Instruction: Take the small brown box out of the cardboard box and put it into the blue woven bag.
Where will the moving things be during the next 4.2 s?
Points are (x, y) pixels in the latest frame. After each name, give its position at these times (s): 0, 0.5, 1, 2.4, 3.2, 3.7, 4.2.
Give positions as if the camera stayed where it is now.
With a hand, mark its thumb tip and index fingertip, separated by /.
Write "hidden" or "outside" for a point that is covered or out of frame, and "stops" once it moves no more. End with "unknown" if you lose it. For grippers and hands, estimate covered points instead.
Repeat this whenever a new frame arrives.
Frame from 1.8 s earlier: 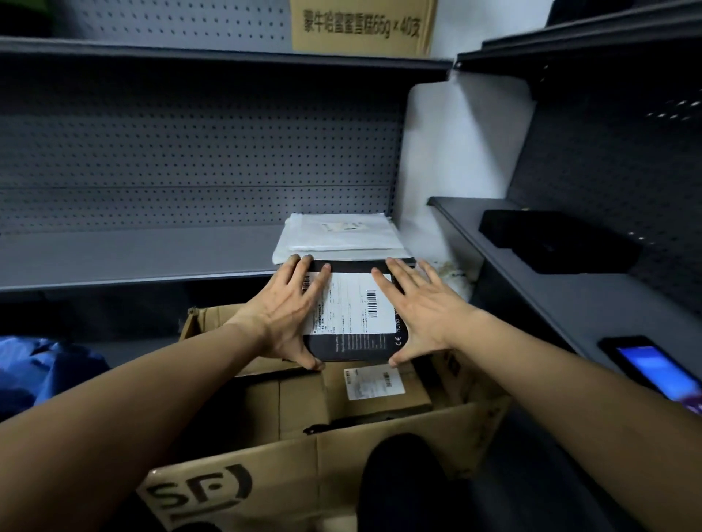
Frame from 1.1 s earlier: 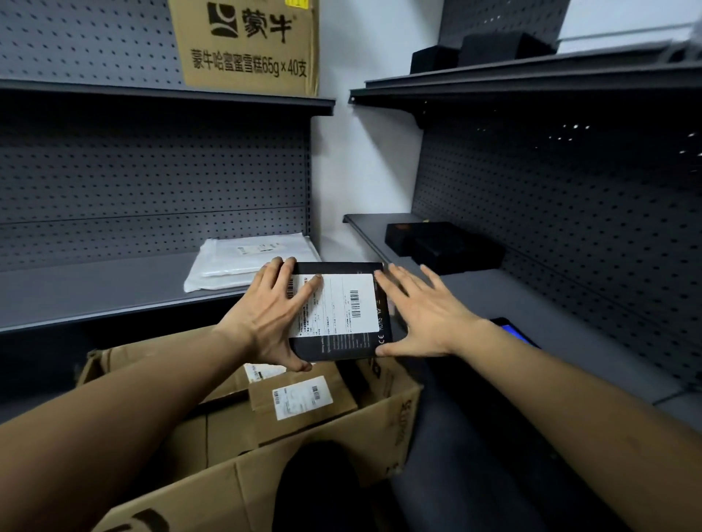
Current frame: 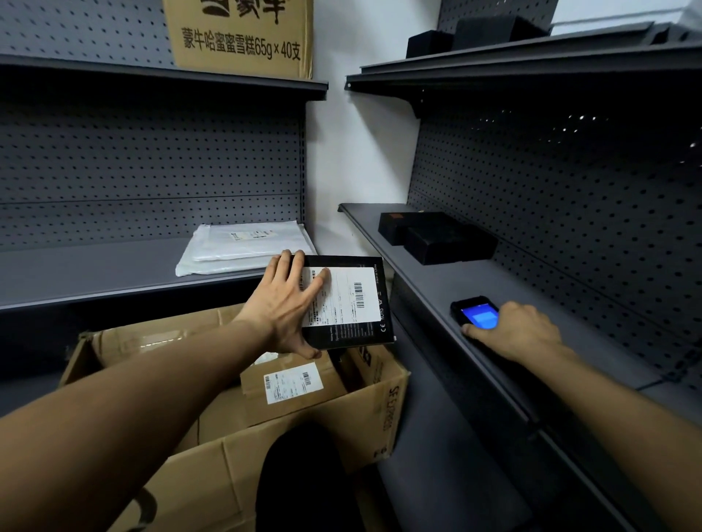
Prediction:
flat black box with white label: (341, 302) (333, 300) (335, 300) (312, 296) (181, 295) outside outside
handheld scanner with blue screen: (484, 319) (417, 323) (463, 314) (477, 324) (477, 324) hidden hidden
left hand: (327, 355)/(323, 262) (320, 353)/(318, 259) (320, 354)/(318, 260) (288, 354)/(286, 257) (146, 364)/(141, 254) outside outside
right hand: (462, 326)/(501, 329) (394, 339)/(442, 323) (437, 323)/(483, 321) (342, 345)/(335, 244) (224, 350)/(195, 238) outside outside

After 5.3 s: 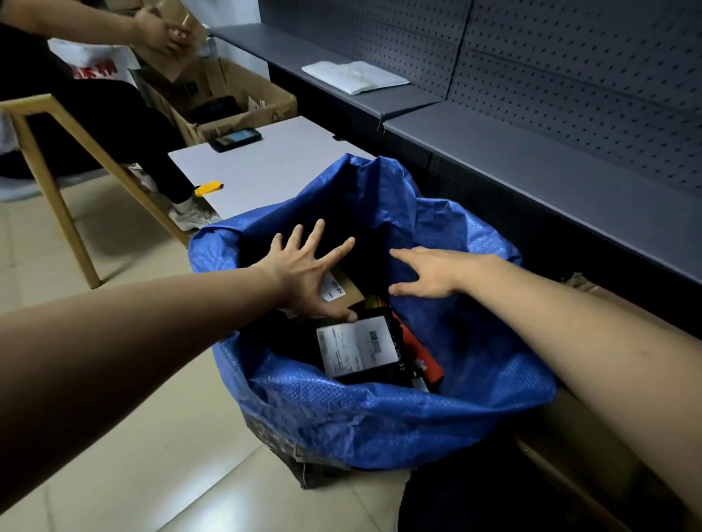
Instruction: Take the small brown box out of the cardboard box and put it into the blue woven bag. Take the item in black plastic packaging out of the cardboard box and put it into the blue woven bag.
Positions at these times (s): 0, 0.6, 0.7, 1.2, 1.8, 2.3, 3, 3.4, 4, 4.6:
left hand: (356, 315)/(352, 235) (418, 274)/(410, 216) (451, 272)/(440, 209) (689, 333)/(661, 247) outside outside outside/(697, 475) outside/(681, 481) outside outside
right hand: (388, 287)/(390, 245) (453, 266)/(462, 219) (485, 266)/(496, 214) outside outside outside outside outside outside outside

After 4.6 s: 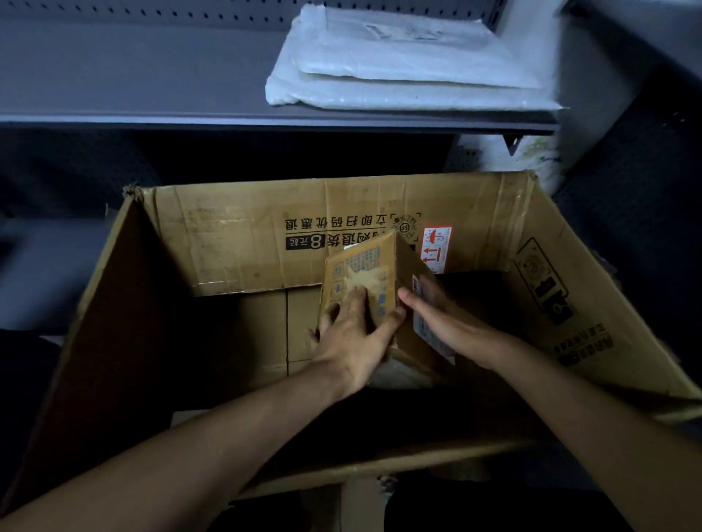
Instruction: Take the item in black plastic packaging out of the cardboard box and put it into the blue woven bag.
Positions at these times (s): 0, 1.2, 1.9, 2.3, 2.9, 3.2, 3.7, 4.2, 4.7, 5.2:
small brown box with shipping label: (393, 309) (411, 297) (417, 298) (488, 290) outside outside outside outside outside outside
left hand: (404, 310)/(367, 280) (418, 304)/(379, 237) (427, 307)/(398, 200) (571, 254)/(490, 94) unknown
right hand: (399, 283)/(414, 271) (400, 270)/(397, 223) (443, 291)/(420, 213) (595, 226)/(527, 96) unknown

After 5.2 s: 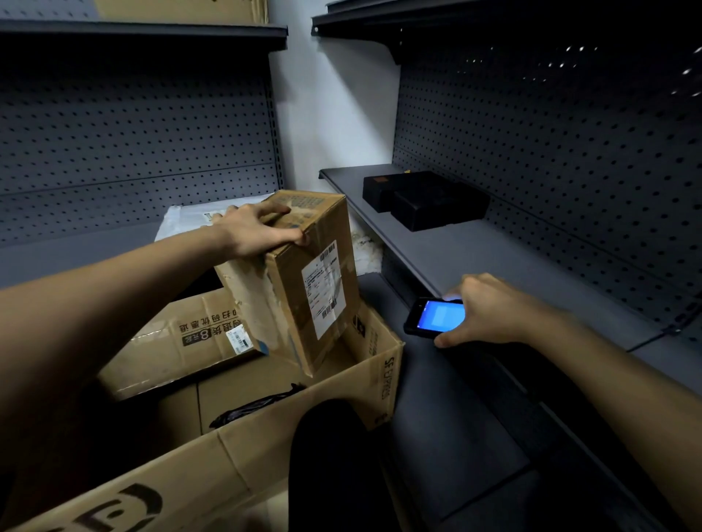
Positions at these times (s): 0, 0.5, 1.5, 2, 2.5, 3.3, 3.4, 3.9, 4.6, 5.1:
handheld scanner with blue screen: (443, 318) (463, 294) hidden hidden hidden hidden hidden hidden hidden hidden
small brown box with shipping label: (294, 281) (300, 284) (298, 289) (250, 289) (122, 278) outside outside outside outside outside
left hand: (309, 233)/(293, 209) (311, 244)/(299, 215) (305, 251)/(299, 213) (251, 244)/(247, 206) (118, 222)/(116, 175) outside outside outside outside outside
right hand: (434, 344)/(463, 315) (443, 308)/(484, 304) (313, 239)/(310, 189) (263, 239)/(263, 201) (137, 212)/(138, 168) outside outside outside outside outside

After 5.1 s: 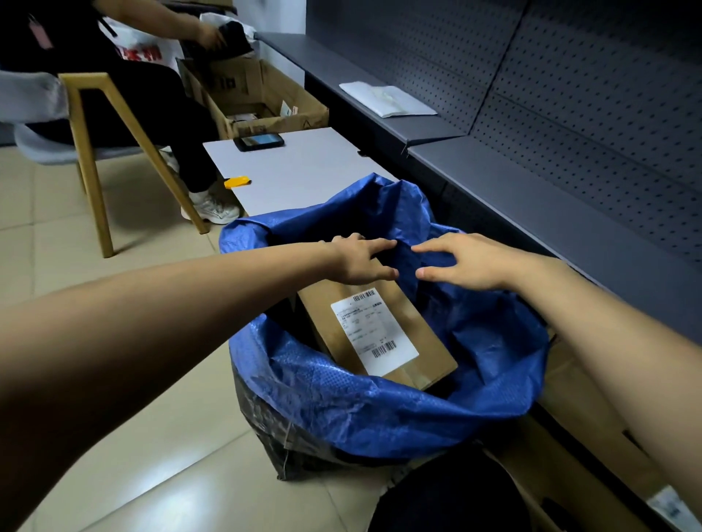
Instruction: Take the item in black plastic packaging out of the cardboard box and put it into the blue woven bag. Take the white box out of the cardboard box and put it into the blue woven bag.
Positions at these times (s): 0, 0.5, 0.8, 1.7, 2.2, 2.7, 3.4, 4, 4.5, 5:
black plastic package with white label: (562, 516) (562, 516) (562, 516) (562, 516) (562, 516) (562, 516) (562, 516) (562, 516) outside outside
left hand: (400, 272)/(394, 240) (436, 280)/(433, 236) (500, 299)/(495, 244) outside outside outside outside outside outside outside/(580, 527)
right hand: (416, 272)/(411, 244) (465, 281)/(462, 238) (537, 300)/(540, 249) outside outside outside outside outside outside outside

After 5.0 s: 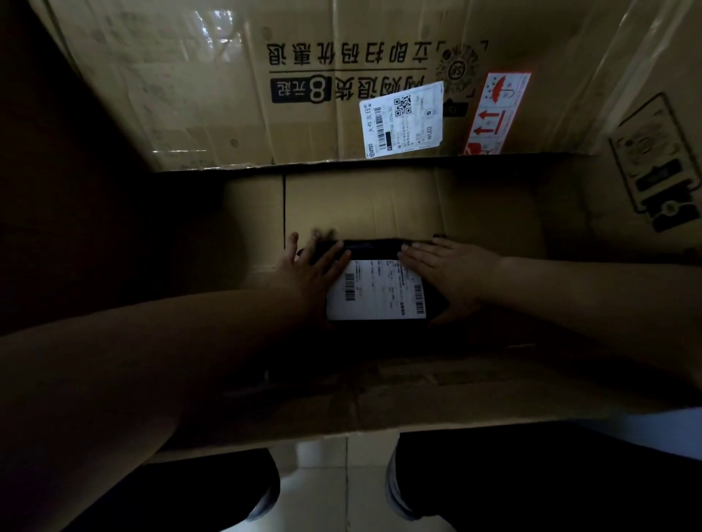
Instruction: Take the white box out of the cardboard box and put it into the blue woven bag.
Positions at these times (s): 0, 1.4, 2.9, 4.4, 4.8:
black plastic package with white label: (376, 287) (377, 275) (369, 246) (396, 133) hidden
left hand: (339, 322)/(347, 246) (347, 321)/(343, 239) (337, 307)/(322, 198) (327, 254)/(278, 47) (323, 241)/outside
right hand: (425, 323)/(399, 249) (424, 319)/(403, 245) (420, 302)/(401, 203) (470, 249)/(479, 58) (547, 225)/outside

